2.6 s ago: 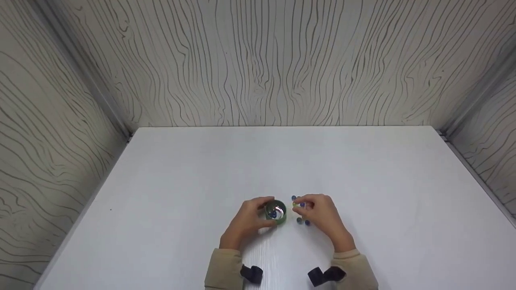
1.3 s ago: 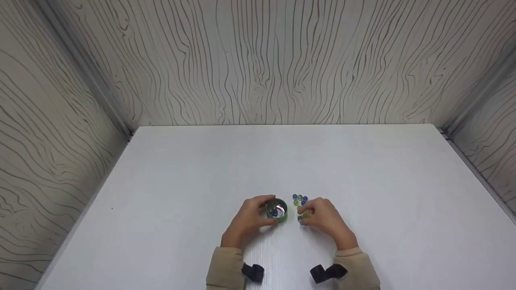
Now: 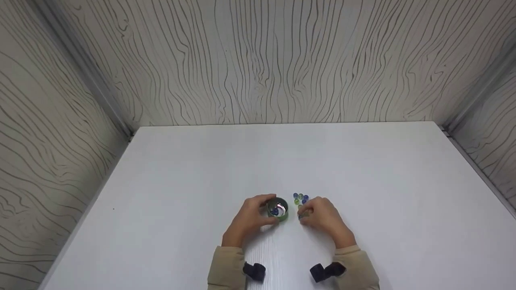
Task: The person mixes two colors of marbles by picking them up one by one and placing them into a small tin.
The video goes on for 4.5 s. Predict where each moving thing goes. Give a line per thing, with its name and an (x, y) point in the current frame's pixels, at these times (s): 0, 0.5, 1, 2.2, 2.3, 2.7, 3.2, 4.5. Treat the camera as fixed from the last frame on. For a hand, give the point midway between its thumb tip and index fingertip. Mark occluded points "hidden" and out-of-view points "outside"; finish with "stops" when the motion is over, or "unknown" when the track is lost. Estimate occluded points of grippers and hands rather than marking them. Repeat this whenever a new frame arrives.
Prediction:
blue-green glass marble: (301, 217) (301, 215) (300, 213) (299, 208) (299, 208) (298, 207) (296, 207) (292, 203)
right hand: (306, 225) (306, 223) (305, 221) (304, 217) (304, 217) (303, 216) (301, 215) (296, 210)

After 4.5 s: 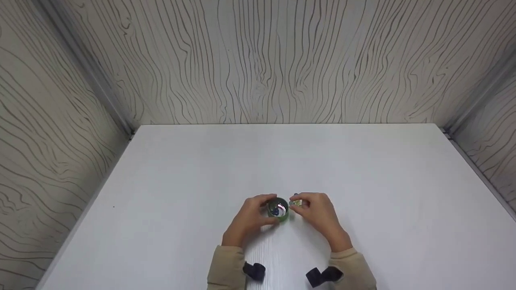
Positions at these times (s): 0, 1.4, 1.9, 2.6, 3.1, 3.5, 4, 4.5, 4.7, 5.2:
right hand: (296, 210) (289, 215) (290, 215) (292, 215) (294, 212) (299, 210) (308, 208) (312, 207) (313, 207) (316, 207)

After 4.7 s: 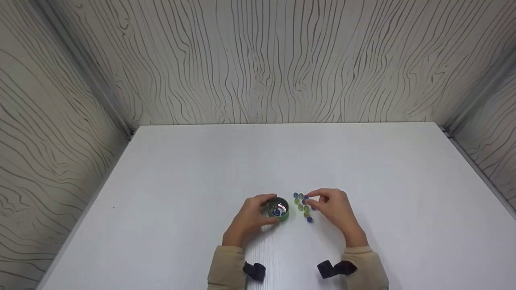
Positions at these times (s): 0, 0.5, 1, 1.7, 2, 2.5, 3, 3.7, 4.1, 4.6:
right hand: (313, 206) (316, 206) (317, 209) (319, 211) stops

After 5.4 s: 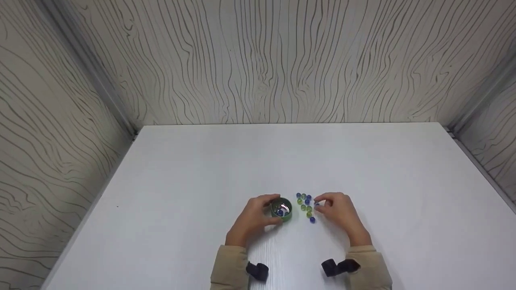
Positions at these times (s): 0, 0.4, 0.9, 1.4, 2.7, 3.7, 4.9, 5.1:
blue glass marble: (317, 204) (315, 204) (312, 203) (308, 204) (294, 205) (292, 206) hidden hidden
right hand: (322, 211) (320, 211) (317, 211) (312, 211) (299, 213) stops

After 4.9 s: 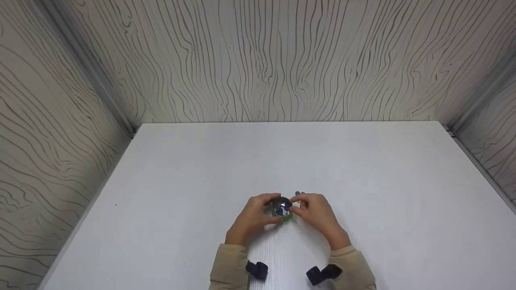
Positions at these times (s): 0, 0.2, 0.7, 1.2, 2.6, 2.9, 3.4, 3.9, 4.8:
right hand: (296, 212) (296, 212) (301, 211) (309, 212) (320, 225) stops

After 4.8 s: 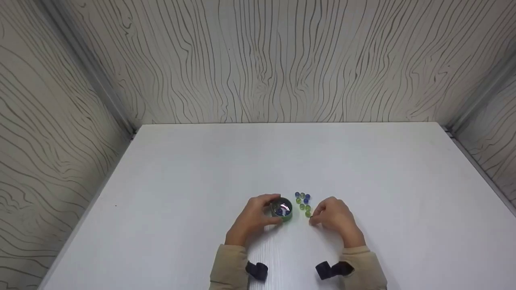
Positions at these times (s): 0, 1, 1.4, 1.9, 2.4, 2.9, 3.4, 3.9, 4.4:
blue glass marble: (312, 217) (309, 213) (308, 211) (302, 206) (296, 205) (294, 204) (293, 203) (292, 203) hidden
right hand: (319, 228) (316, 223) (315, 220) (308, 215) (302, 213) (298, 213) stops

